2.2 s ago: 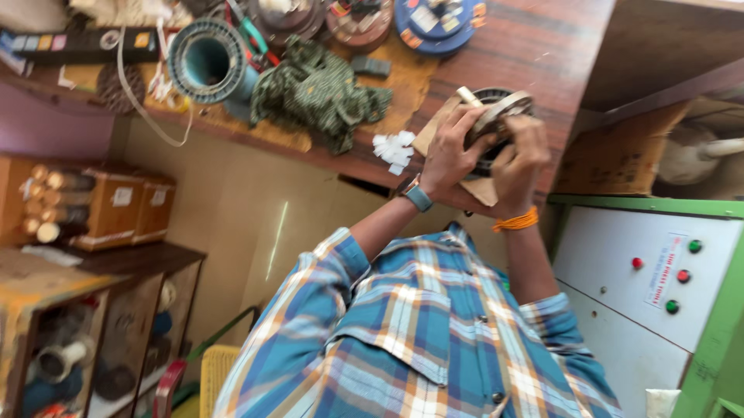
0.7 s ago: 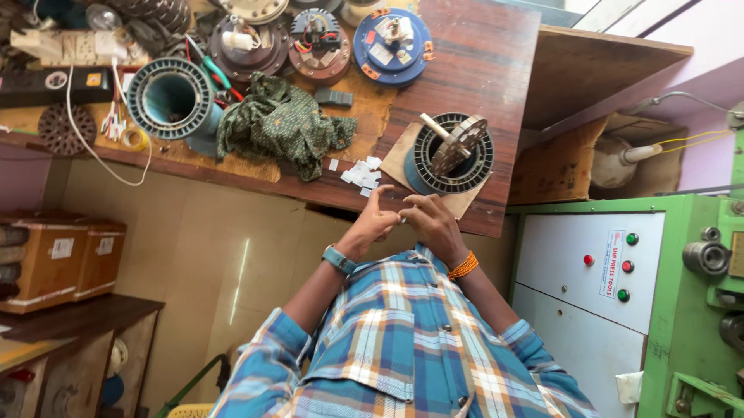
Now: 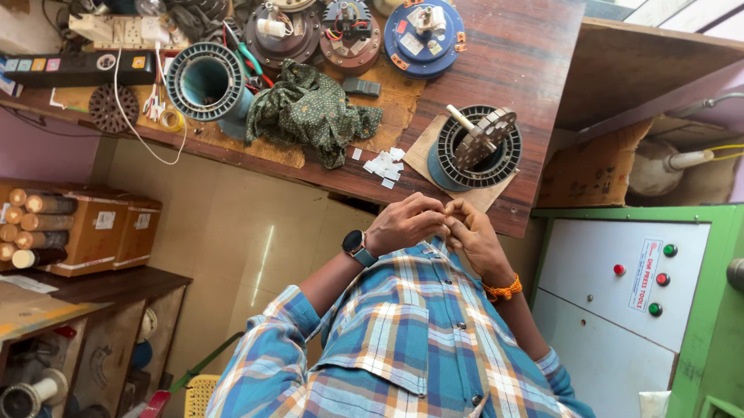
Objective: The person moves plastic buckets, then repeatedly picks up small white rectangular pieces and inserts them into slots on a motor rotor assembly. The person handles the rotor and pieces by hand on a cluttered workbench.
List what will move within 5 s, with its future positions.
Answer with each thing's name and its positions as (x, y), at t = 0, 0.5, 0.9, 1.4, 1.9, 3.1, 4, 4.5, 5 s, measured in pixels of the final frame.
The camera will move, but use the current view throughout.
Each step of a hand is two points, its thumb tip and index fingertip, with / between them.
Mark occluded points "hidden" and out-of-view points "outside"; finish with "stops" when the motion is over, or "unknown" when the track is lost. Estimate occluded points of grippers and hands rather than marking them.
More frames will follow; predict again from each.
small white rectangular piece: (445, 216) (453, 207) (482, 140) hidden hidden hidden hidden hidden hidden
small white rectangular piece: (357, 153) (357, 153) (357, 153) (357, 153) (357, 153) (356, 157) (431, 202) (443, 205) (446, 204)
left hand: (441, 229)/(443, 219) (453, 210)/(451, 209) (469, 156)/(469, 125) (473, 148)/(477, 116) (475, 149)/(479, 115) (363, 156)/(363, 138) (426, 202)/(432, 162) (443, 211)/(446, 198) (451, 196)/(438, 199)
right hand: (447, 217)/(446, 214) (458, 210)/(459, 205) (484, 143)/(488, 143) (487, 132)/(491, 136) (489, 139)/(495, 135) (486, 228)/(485, 225) (432, 200)/(427, 192) (446, 196)/(444, 193) (452, 204)/(454, 197)

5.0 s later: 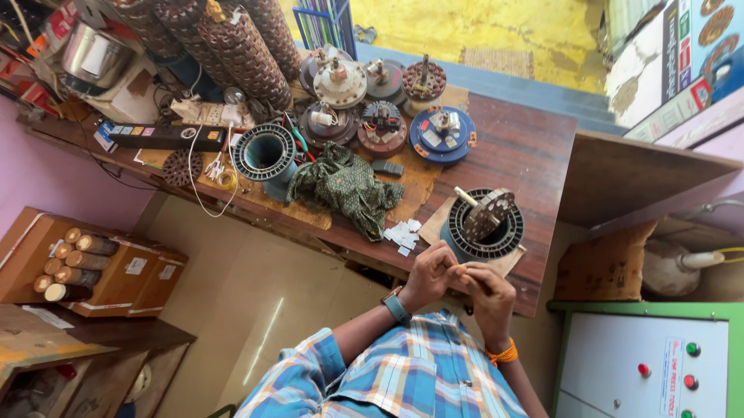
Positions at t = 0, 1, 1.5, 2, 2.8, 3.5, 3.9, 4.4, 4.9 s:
slotted metal rotor with shaft: (488, 214) (484, 213) (483, 212) (482, 211) (487, 207) (503, 226) (514, 247) (495, 222) (493, 219)
small white rectangular piece: (457, 272) (489, 213) hidden hidden hidden hidden hidden hidden hidden
left hand: (462, 267)/(450, 269) (474, 236)/(474, 203) (475, 237)/(475, 201) (471, 233)/(473, 200) (489, 210)/(480, 202) (499, 242)/(498, 219) (515, 275)/(514, 256) (501, 229)/(485, 232) (497, 227)/(484, 217)
right hand: (463, 275)/(465, 269) (489, 215)/(493, 214) (486, 214)/(490, 215) (484, 215)/(489, 213) (516, 254)/(517, 252) (529, 260)/(536, 247) (521, 262)/(516, 255) (494, 275)/(488, 278) (510, 277)/(506, 273)

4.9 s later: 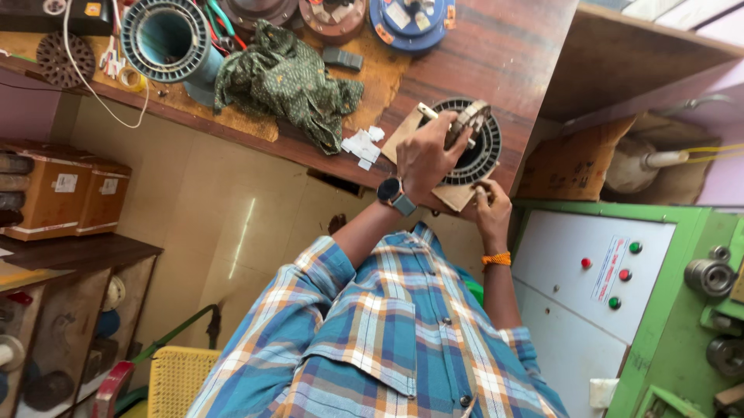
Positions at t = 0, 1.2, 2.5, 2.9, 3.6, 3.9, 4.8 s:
small white rectangular piece: hidden (365, 164) (393, 187) (414, 189) (507, 140) (467, 127) hidden
left hand: (469, 131)/(455, 118) (329, 202)/(340, 210) (393, 194)/(383, 193) (416, 188)/(408, 192) (458, 143)/(450, 97) (451, 133)/(461, 86) (471, 130)/(459, 98)
right hand: (478, 183)/(474, 179) (361, 186)/(364, 161) (400, 188)/(401, 184) (419, 192)/(416, 189) (513, 144)/(513, 144) (474, 125)/(474, 124) (498, 141)/(497, 134)

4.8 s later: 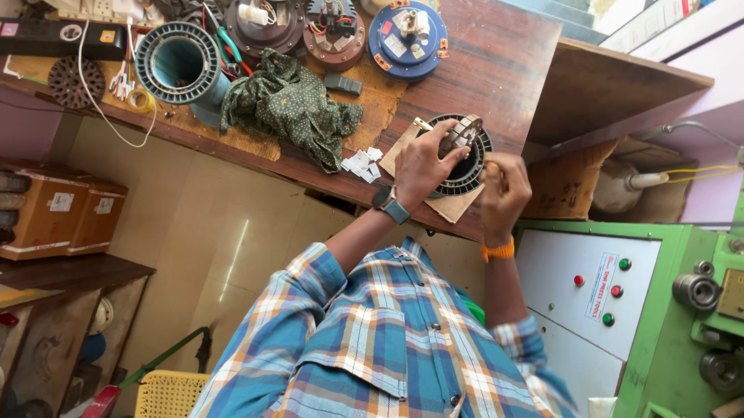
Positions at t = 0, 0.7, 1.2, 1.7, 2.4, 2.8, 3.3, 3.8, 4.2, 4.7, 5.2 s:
small white rectangular piece: hidden hidden hidden (358, 151) (390, 220) (405, 228) (431, 211) (462, 141) hidden hidden hidden
left hand: (465, 151)/(453, 122) (469, 140)/(459, 129) (316, 222)/(320, 214) (322, 235)/(327, 233) (384, 232)/(387, 213) (405, 239)/(398, 228) (425, 207)/(424, 209) (449, 160)/(448, 128) (455, 157)/(455, 121) (456, 160)/(455, 124) (450, 166)/(451, 131)
right hand: (491, 162)/(490, 155) (437, 213)/(436, 211) (357, 174)/(361, 166) (352, 157)/(353, 150) (395, 217)/(396, 206) (405, 226)/(404, 224) (432, 210)/(433, 208) (464, 144)/(467, 141) (465, 140)/(471, 138) (468, 143)/(473, 139) (463, 146)/(465, 140)

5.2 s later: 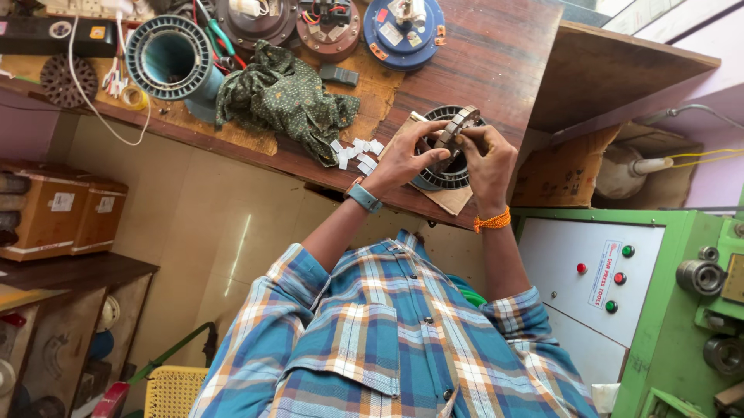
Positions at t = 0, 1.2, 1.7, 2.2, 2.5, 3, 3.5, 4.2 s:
small white rectangular piece: (336, 146) (336, 146) (334, 146) (337, 149) (384, 199) (419, 202) (416, 231) (420, 214)
left hand: (448, 157)/(448, 121) (452, 153)/(451, 126) (341, 143)/(327, 136) (344, 138)/(340, 140) (385, 190)/(388, 204) (403, 221)/(406, 202) (418, 249)/(412, 235) (428, 210)/(414, 212)
right hand: (461, 136)/(462, 130) (473, 147)/(472, 141) (462, 205)/(455, 204) (418, 200)/(411, 192) (387, 201)/(383, 192) (421, 203)/(424, 196) (419, 233)/(420, 231) (427, 216)/(424, 210)

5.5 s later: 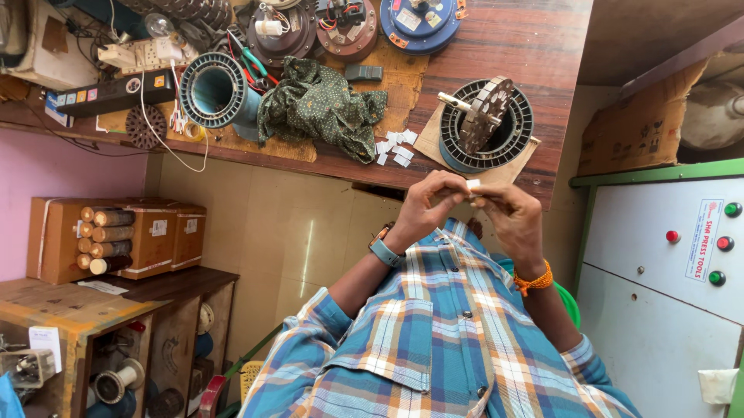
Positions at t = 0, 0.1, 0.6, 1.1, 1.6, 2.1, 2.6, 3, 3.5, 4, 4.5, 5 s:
slotted metal rotor with shaft: (485, 115) (485, 115) (485, 115) (485, 115) (485, 115) (485, 115) (487, 106) (485, 109) (487, 115) (491, 114) (498, 115) (504, 118)
small white rectangular piece: (473, 185) (473, 190) (471, 200) (474, 200) (480, 194) (497, 162) (485, 118) hidden hidden hidden hidden hidden
left hand: (463, 196)/(467, 189) (465, 200)/(469, 191) (470, 223)/(468, 207) (478, 217)/(464, 207) (477, 195)/(473, 195) (462, 160)/(469, 154) (477, 138)/(470, 99) (489, 139)/(479, 92) (490, 143)/(478, 100) (495, 143)/(482, 105) (497, 147)/(487, 112) (384, 154)/(381, 153)
right hand: (479, 198)/(475, 185) (479, 193)/(478, 187) (479, 198)/(473, 193) (480, 195)/(481, 191) (475, 198)/(483, 191) (502, 167)/(507, 168) (490, 117)/(491, 115) (492, 118)/(494, 113) (498, 116)/(504, 109) (498, 120)/(500, 113) (502, 122)/(505, 115) (538, 159)/(539, 159)

